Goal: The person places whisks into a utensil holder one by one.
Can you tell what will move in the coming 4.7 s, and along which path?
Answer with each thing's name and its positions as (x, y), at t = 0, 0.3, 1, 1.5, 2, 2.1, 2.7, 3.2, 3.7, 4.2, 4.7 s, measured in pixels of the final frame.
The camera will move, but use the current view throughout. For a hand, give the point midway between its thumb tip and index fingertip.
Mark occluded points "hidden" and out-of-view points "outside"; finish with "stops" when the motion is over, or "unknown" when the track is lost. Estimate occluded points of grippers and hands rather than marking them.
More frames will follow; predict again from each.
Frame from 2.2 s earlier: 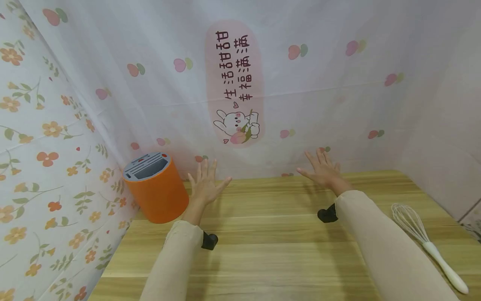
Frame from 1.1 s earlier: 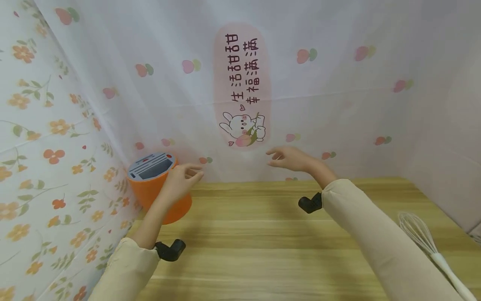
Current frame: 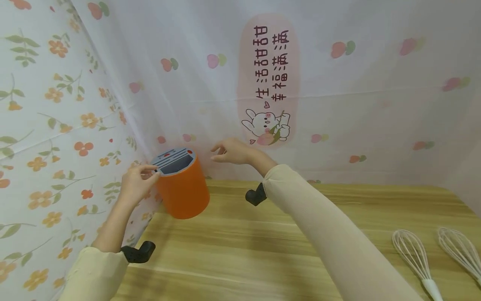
orange utensil holder with gray top: (181, 184) (181, 184) (180, 183) (181, 183) (188, 185) (190, 185) (202, 189) (214, 191) (228, 191) (251, 194) (266, 198)
left hand: (160, 171) (156, 171) (160, 171) (161, 171) (168, 173) (170, 174) (182, 177) (195, 178) (211, 178) (232, 180) (247, 184)
right hand: (213, 156) (199, 157) (189, 164) (191, 164) (198, 166) (200, 167) (213, 170) (226, 174) (242, 174) (265, 179) (283, 188)

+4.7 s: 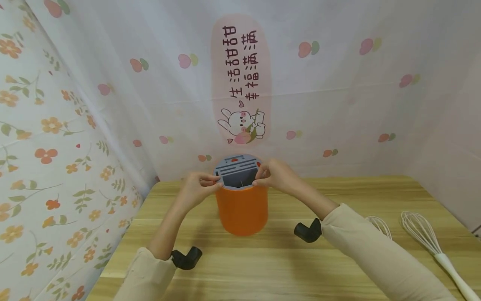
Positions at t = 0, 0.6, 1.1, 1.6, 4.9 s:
orange utensil holder with gray top: (242, 196) (260, 206) (274, 218) (285, 232) (291, 242)
white whisk: (383, 230) (383, 230) (383, 230) (383, 230) (393, 259)
left hand: (224, 183) (242, 193) (255, 206) (264, 220) (267, 228)
right hand: (258, 185) (278, 200) (296, 217) (308, 236) (408, 279)

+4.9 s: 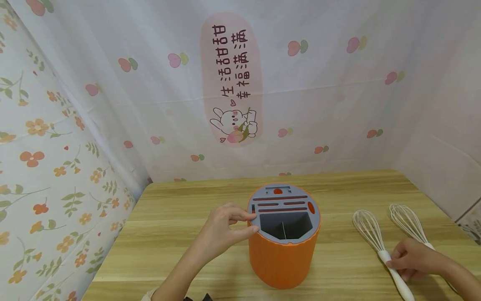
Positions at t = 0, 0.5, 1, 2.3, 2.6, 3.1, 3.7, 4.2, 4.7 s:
white whisk: (382, 251) hidden hidden (347, 216) (338, 211) (322, 202) (289, 200) (260, 202) (254, 215)

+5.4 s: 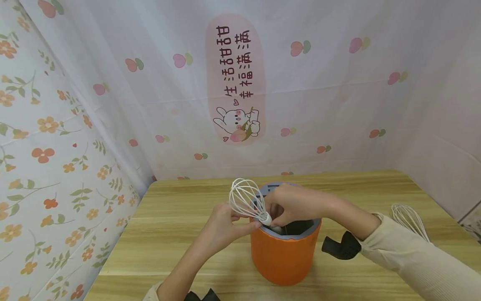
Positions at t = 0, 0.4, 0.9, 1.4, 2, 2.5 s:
white whisk: (263, 217) (266, 221) (269, 224) (272, 227) (280, 228) (280, 228)
right hand: (273, 226) (275, 228) (278, 224) (286, 221) (304, 209) (342, 195)

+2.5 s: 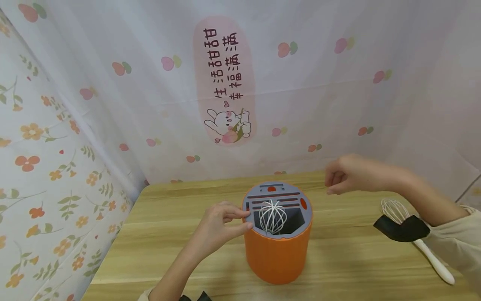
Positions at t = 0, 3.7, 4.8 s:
white whisk: (416, 239) hidden (348, 187)

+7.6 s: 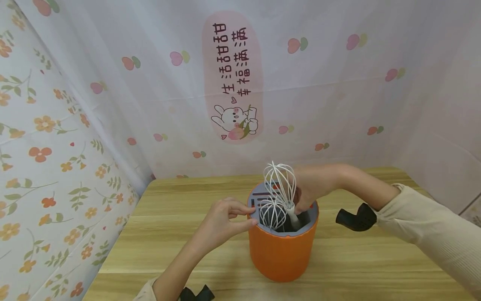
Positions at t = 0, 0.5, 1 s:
white whisk: (289, 207) (291, 212) (292, 217)
right hand: (292, 209) (300, 207) (306, 208)

